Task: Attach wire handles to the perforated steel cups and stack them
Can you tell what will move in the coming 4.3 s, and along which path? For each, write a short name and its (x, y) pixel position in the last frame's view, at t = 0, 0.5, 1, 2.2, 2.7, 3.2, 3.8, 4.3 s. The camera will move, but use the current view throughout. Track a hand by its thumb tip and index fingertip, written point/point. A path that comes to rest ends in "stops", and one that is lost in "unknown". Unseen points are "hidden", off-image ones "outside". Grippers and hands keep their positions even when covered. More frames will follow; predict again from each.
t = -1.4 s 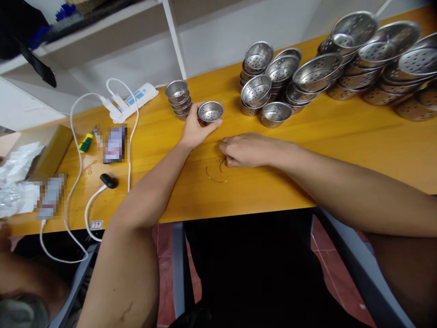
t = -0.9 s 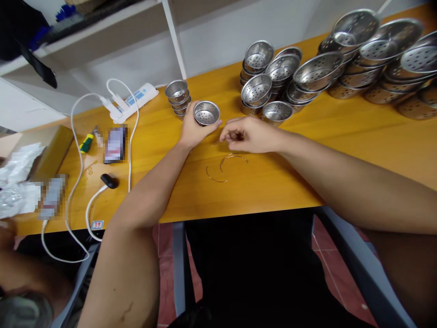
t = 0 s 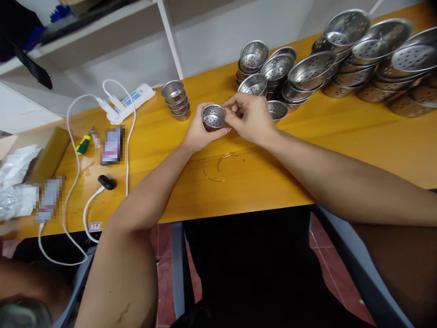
perforated steel cup: (214, 118) (216, 119) (216, 120) (213, 117) (211, 117) (213, 118) (220, 114) (225, 105)
curved wire handle: (226, 108) (224, 108) (222, 117) (216, 115) (216, 117) (217, 118) hidden hidden
left hand: (228, 133)/(214, 105) (228, 134)/(217, 107) (227, 135)/(220, 109) (221, 128)/(213, 105) (221, 128)/(212, 102) (221, 131)/(213, 107) (202, 108)/(185, 89) (185, 102)/(170, 92)
right hand: (219, 110)/(217, 109) (217, 110)/(216, 107) (215, 114)/(225, 118) (216, 131)/(213, 104) (218, 129)/(213, 119) (215, 134)/(210, 120) (219, 128)/(216, 125) (216, 136)/(212, 129)

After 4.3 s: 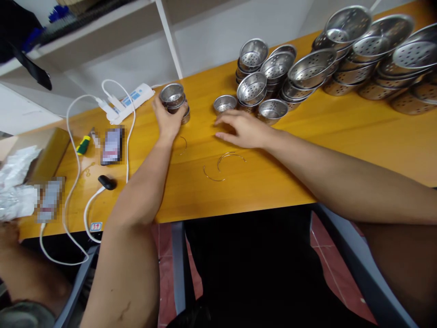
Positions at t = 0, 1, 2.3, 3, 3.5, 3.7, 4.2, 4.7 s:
perforated steel cup: (172, 94) (165, 97) (166, 97) (207, 112) (223, 120) (225, 120) (232, 127) (232, 127)
perforated steel cup: (174, 104) (167, 106) (168, 108) (199, 117) (197, 115) (192, 114) (194, 112) (197, 114)
short stack of steel cups: (183, 115) (177, 120) (168, 113) stops
left hand: (185, 102)/(169, 92) (180, 93)/(173, 94) (184, 104)/(174, 97) (219, 128)/(205, 99) (214, 126)/(197, 103) (204, 116)/(192, 103) (195, 104)/(193, 102) (210, 120)/(197, 105)
right hand: (215, 136)/(212, 128) (217, 136)/(213, 136) (216, 138)/(214, 139) (212, 139)/(211, 93) (219, 130)/(215, 107) (221, 132)/(216, 113) (227, 120)/(225, 116) (237, 153)/(239, 156)

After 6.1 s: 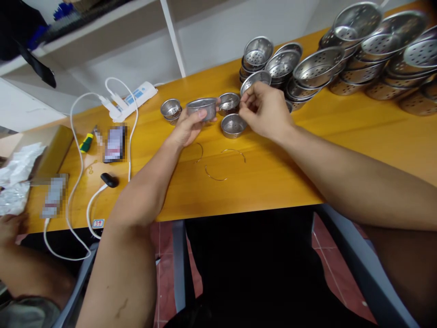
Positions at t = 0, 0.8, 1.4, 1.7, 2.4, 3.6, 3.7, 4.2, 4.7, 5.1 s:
perforated steel cup: (202, 110) (209, 119) (214, 114) (214, 113) (213, 114) (217, 115) (219, 115) (221, 117) (217, 119) (220, 117)
curved wire handle: (242, 104) (239, 107) (239, 97) (241, 97) (239, 96) (234, 104) (233, 104) (232, 105) (229, 107) (234, 105)
left hand: (203, 111)/(213, 104) (214, 122)/(221, 113) (223, 136)/(222, 103) (222, 134)/(218, 103) (221, 134)/(214, 102) (219, 136)/(221, 106) (220, 140)/(222, 105) (220, 134)/(224, 108) (223, 143)/(224, 106) (227, 140)/(225, 105)
right hand: (228, 106)/(240, 106) (227, 111)/(230, 108) (229, 109)/(233, 106) (231, 102)/(237, 107) (230, 103)/(233, 100) (227, 110)/(230, 107) (225, 113)/(229, 109) (224, 114)/(227, 109) (222, 116)/(225, 111) (225, 111)/(230, 108)

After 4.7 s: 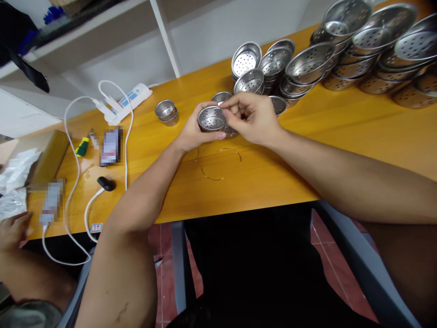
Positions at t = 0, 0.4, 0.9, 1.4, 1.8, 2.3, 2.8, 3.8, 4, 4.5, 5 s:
perforated steel cup: (212, 119) (215, 117) (219, 119) (220, 119) (219, 121) (212, 119) (213, 120) (212, 116) (210, 115) (212, 114) (255, 45)
curved wire handle: (222, 107) (227, 105) (228, 107) (227, 107) (225, 110) (219, 117) (223, 121) (219, 114) (218, 114) (216, 118) (254, 57)
left hand: (218, 143)/(219, 106) (222, 139)/(219, 105) (226, 143)/(220, 103) (227, 141)/(220, 105) (228, 146)/(221, 105) (220, 140)/(218, 106) (223, 138)/(221, 109) (224, 131)/(215, 103) (222, 129)/(212, 99) (228, 127)/(213, 97) (211, 112)/(204, 96)
right hand: (215, 117)/(219, 111) (218, 111)/(223, 108) (216, 115)/(225, 112) (215, 115)/(224, 112) (215, 117)/(220, 115) (216, 130)/(216, 119) (224, 136)/(227, 125) (217, 131)/(218, 111) (218, 133)/(218, 112) (216, 135)/(214, 126) (249, 81)/(245, 72)

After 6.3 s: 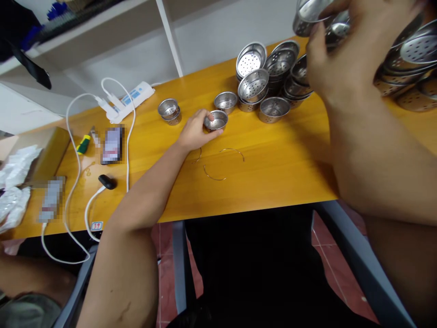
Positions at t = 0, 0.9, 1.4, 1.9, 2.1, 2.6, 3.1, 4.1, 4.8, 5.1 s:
perforated steel cup: (216, 121) (215, 121) (216, 121) (216, 121) (215, 121) (210, 114) (213, 113) (206, 112) (206, 114) (209, 115)
perforated steel cup: (311, 14) (280, 57) (278, 56) (275, 55) (279, 55) stops
curved wire handle: (236, 149) (236, 149) (236, 149) (236, 149) (236, 149) (237, 142) (239, 143) (231, 118) (236, 105) (236, 102)
left hand: (220, 133)/(211, 121) (218, 133)/(212, 113) (219, 132)/(212, 112) (221, 134)/(212, 111) (222, 135)/(212, 108) (218, 128)/(207, 103) (223, 126)/(210, 100) (222, 123)/(206, 99) (220, 127)/(208, 106) (222, 128)/(210, 109)
right hand: (291, 55)/(292, 38) (277, 67)/(284, 52) (273, 72)/(274, 53) (276, 59)/(269, 58) (248, 106)/(245, 109) (246, 143)/(246, 145) (245, 146)/(247, 144) (232, 130)/(226, 128) (228, 115)/(232, 108) (229, 108)/(230, 105)

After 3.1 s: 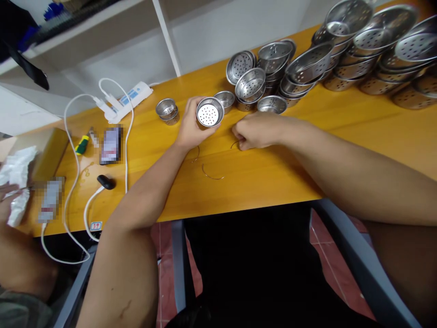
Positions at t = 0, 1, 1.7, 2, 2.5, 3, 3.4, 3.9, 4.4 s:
perforated steel cup: (210, 113) (204, 112) (203, 113) (207, 115) (215, 119) stops
curved wire handle: (236, 142) (228, 117) (233, 104) (232, 102) (227, 109) (226, 109) (222, 113) (221, 120) (219, 124)
left hand: (221, 126)/(207, 100) (219, 123)/(204, 99) (218, 126)/(205, 106) (219, 128)/(208, 109) (228, 140)/(215, 109) (231, 135)/(215, 111) (228, 135)/(217, 114) (225, 139)/(219, 114) (225, 139)/(218, 115)
right hand: (242, 145)/(245, 143) (230, 130)/(223, 127) (225, 114)/(229, 108) (225, 108)/(227, 104) (221, 117)/(219, 114) (215, 117)/(219, 112) (214, 117)/(220, 117) (219, 127)/(225, 123) (216, 132)/(223, 126)

